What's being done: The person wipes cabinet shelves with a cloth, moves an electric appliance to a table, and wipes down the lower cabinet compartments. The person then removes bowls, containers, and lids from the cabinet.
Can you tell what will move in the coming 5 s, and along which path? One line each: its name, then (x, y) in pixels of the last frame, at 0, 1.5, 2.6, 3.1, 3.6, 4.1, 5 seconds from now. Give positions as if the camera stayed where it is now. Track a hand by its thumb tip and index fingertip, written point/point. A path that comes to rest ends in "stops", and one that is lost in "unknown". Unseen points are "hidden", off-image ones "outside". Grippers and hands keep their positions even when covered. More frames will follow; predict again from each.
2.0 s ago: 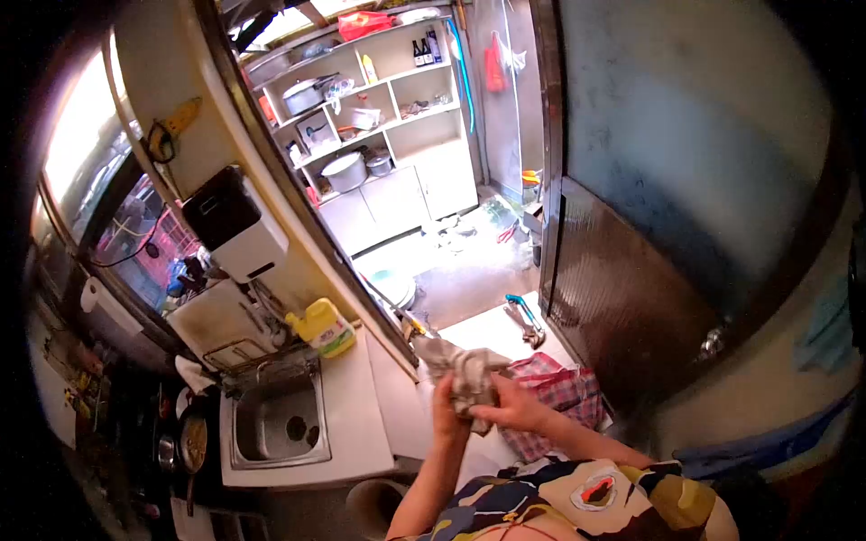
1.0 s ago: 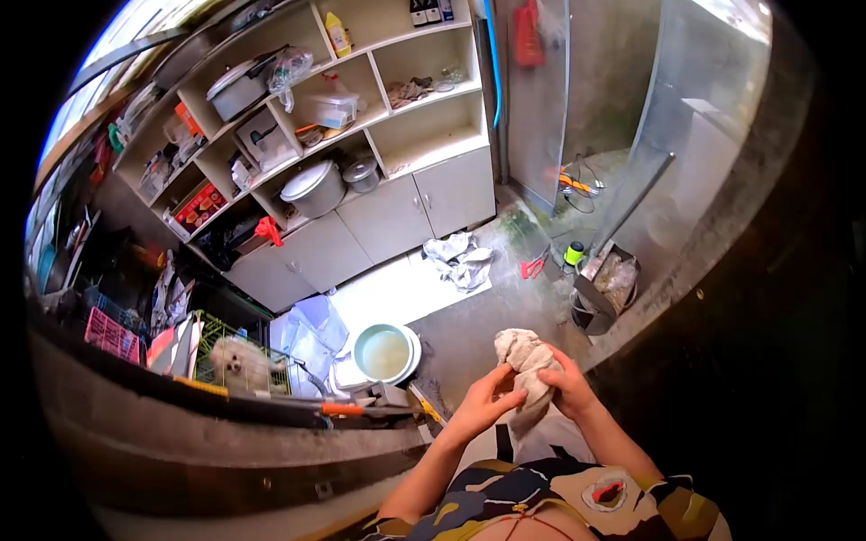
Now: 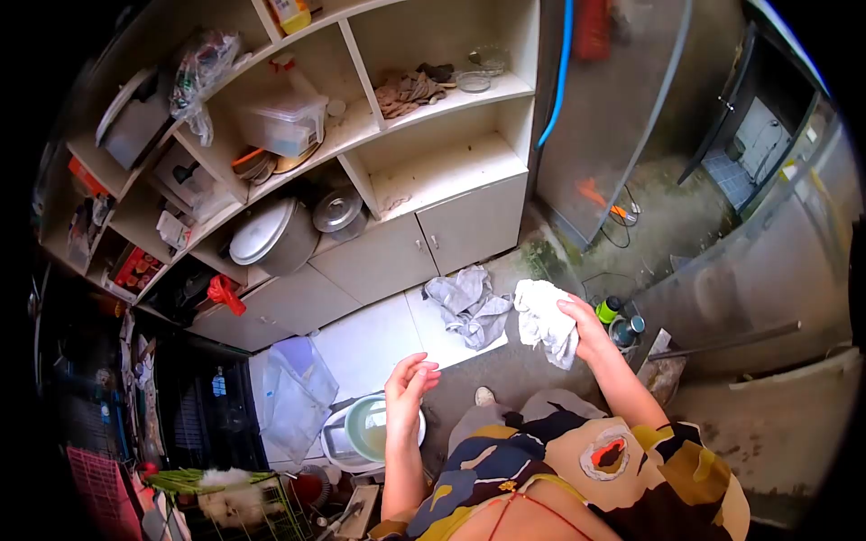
white wiping cloth: (545, 319) (450, 178) hidden hidden (509, 167) stops
left hand: (425, 368)/(426, 355) (405, 260)/(404, 255) (395, 209)/(395, 200) stops
right hand: (561, 302)/(546, 292) (410, 175)/(412, 167) (437, 163)/(438, 162) (455, 166)/(452, 163) (501, 171)/(502, 168) (490, 169)/(491, 169) (489, 169)/(491, 169)

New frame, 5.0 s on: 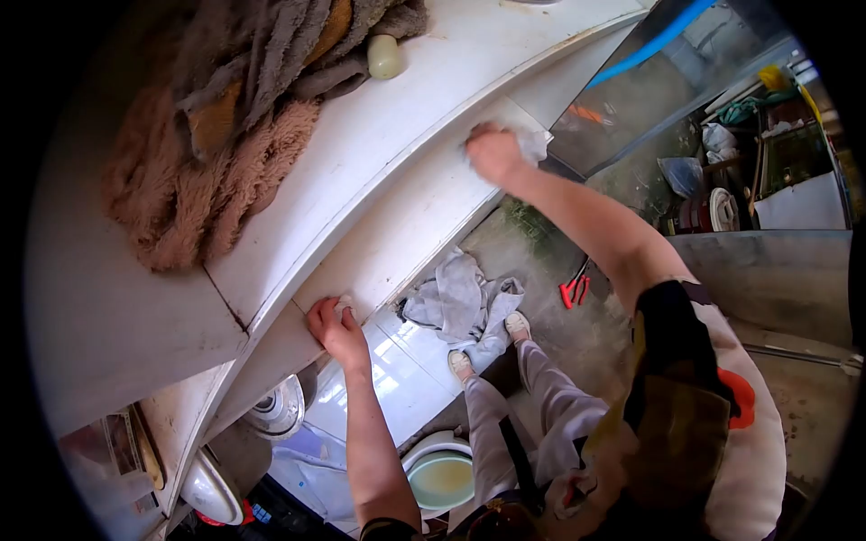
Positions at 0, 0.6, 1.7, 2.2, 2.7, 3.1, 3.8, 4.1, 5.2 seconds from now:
white wiping cloth: (521, 143) (424, 213) (451, 137) (488, 107) (454, 101) (470, 79) (286, 230) (478, 160) (469, 168)
small crumpled tissue: (344, 306) (343, 305) (336, 320) (336, 320) (336, 320) (336, 320) (336, 320) (336, 320) (504, 306)
left hand: (345, 312)/(336, 301) (344, 313)/(337, 302) (401, 244)/(387, 208) (482, 125)/(482, 96) (436, 90)/(447, 75) (455, 104)/(459, 79) (311, 229)/(290, 225) (483, 180)/(471, 162) (489, 195)/(482, 179)
right hand: (484, 151)/(483, 148) (384, 255)/(376, 246) (497, 149)/(499, 133) (516, 144)/(515, 138) (513, 144)/(513, 139) (509, 147)/(506, 140) (511, 147)/(507, 139) (512, 146)/(504, 139) (500, 307)/(492, 304)

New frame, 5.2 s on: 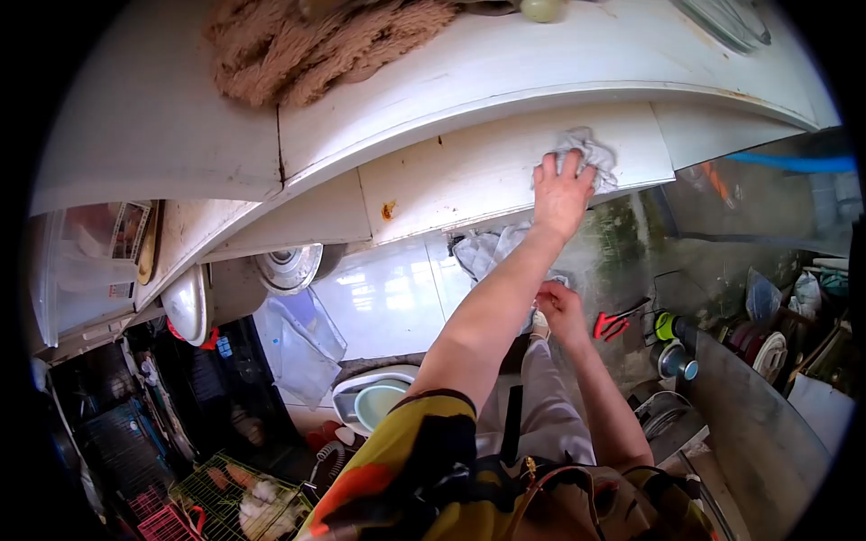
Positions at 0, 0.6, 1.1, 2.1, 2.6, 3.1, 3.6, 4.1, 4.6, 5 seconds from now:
white wiping cloth: (585, 157) (397, 156) (393, 157) (393, 174) (398, 181) (399, 182) (396, 167) (399, 173) (395, 170) (392, 165)
small crumpled tissue: (541, 298) hidden hidden hidden hidden hidden (447, 212) hidden hidden hidden
left hand: (589, 192)/(591, 174) (403, 178)/(394, 161) (404, 178)/(393, 160) (376, 157)/(376, 151) (329, 150)/(327, 134) (391, 169)/(383, 151) (395, 177)/(391, 156) stops
right hand: (537, 297)/(533, 289) (475, 212)/(478, 209) (462, 211)/(466, 205) (413, 208)/(422, 185) (451, 152)/(456, 142) (410, 219)/(398, 211) (440, 216)/(438, 215) (448, 169)/(441, 161) (456, 147)/(452, 139) (452, 154)/(444, 146)

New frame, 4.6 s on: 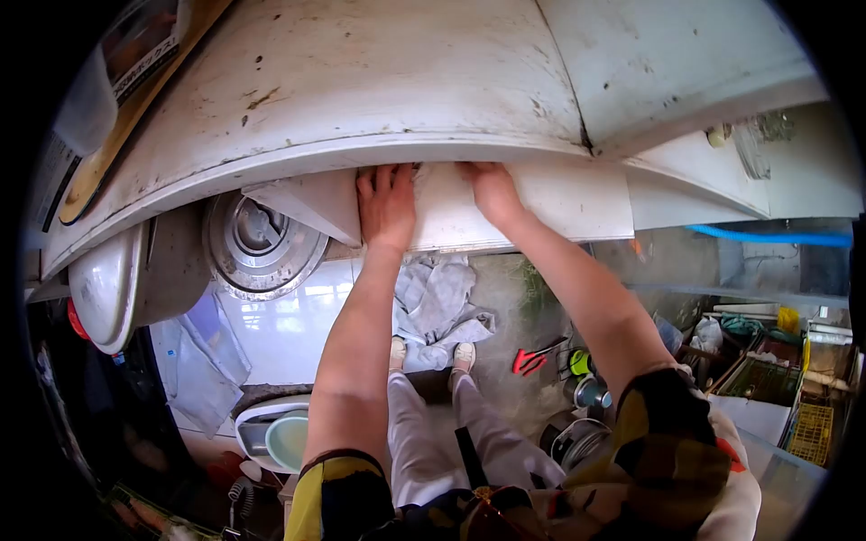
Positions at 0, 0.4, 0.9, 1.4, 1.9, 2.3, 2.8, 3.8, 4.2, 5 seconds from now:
white wiping cloth: (417, 176) (418, 170) (406, 147) (399, 138) (420, 135) (439, 239) (354, 388) (379, 403) (388, 400) (337, 447)
small crumpled tissue: hidden hidden hidden hidden hidden hidden (424, 230) (597, 197) hidden hidden
left hand: (407, 185)/(408, 161) (405, 186)/(407, 162) (406, 185)/(405, 163) (405, 186)/(404, 167) (415, 186)/(408, 169) (444, 276)/(432, 260) (334, 428)/(326, 377) (352, 441)/(353, 388) (365, 440)/(354, 401) (317, 479)/(311, 430)
right hand: (470, 172)/(465, 162) (469, 177)/(462, 167) (454, 139)/(450, 134) (462, 131)/(459, 129) (565, 134)/(569, 130) (389, 132)/(372, 122) (442, 244)/(422, 243) (599, 204)/(597, 189) (598, 152)/(600, 141) (378, 175)/(364, 154)

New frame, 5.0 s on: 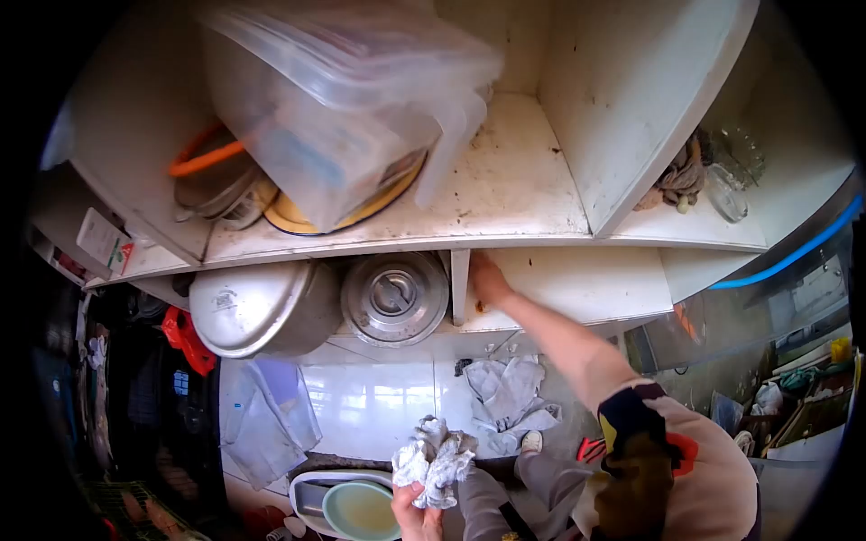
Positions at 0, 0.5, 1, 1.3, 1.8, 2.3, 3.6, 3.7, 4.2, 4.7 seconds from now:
white wiping cloth: (433, 460) (399, 487) outside (337, 540) (308, 536) (268, 531) (602, 383) (602, 379) (629, 361) (586, 340)
clear plastic lidded box: (345, 108) (345, 108) (345, 108) (345, 108) (343, 86) (407, 151) (637, 286) stops
left hand: (411, 483)/(412, 448) (390, 507)/(377, 451) (338, 527)/(333, 463) (307, 515)/(313, 470) (278, 514)/(279, 478) (238, 510)/(235, 458) (564, 368)/(574, 337) (566, 364)/(575, 336) (627, 342)/(619, 325) (581, 353)/(566, 324)
right hand: (472, 274)/(462, 258) (468, 382)/(456, 362) (377, 516)/(335, 505) (499, 249)/(522, 171) (402, 139)/(399, 145) (610, 408)/(622, 338) (656, 326)/(654, 320) (657, 328)/(656, 323) (632, 352)/(609, 346) (596, 327)/(588, 319)

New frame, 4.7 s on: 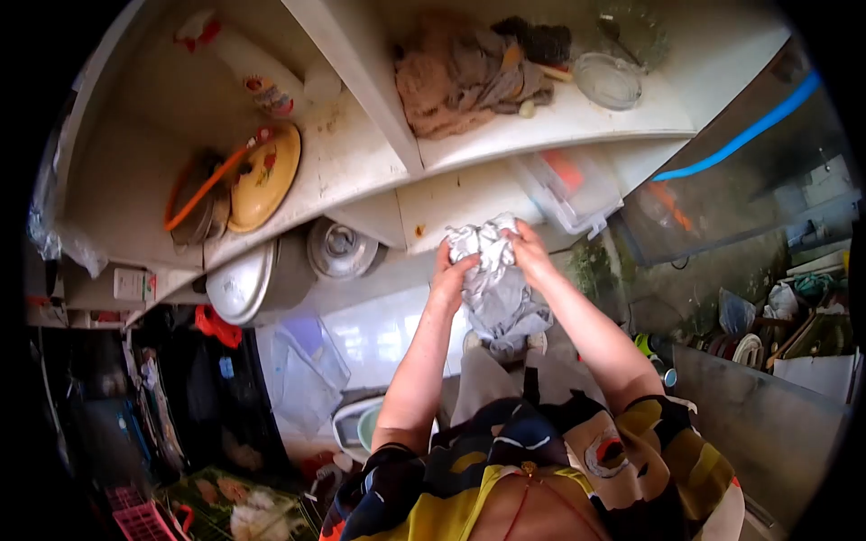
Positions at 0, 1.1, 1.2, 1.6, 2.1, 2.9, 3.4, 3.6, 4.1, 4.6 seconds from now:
white wiping cloth: (483, 248) (438, 216) stops
gray-brown rag bundle with dark scrubber: (498, 74) (538, 5) (560, 19) (490, 290) (508, 210) hidden hidden hidden hidden (504, 190)
left hand: (478, 260)/(467, 236) (434, 245)/(437, 224) (441, 241)/(444, 215) (476, 276)/(504, 272) (507, 197)/(501, 173) (565, 133)/(560, 116) (584, 150)/(571, 131) (573, 151)/(563, 129) (557, 144)/(546, 130) (490, 139)/(500, 140)
right hand: (502, 233)/(497, 227) (600, 9)/outside (634, 29)/(624, 4) (512, 308)/(509, 288) (589, 230)/(607, 222) (588, 214)/(596, 205) (591, 216)/(596, 213) (591, 214)/(596, 213) (590, 223)/(594, 220) (592, 218)/(594, 221)

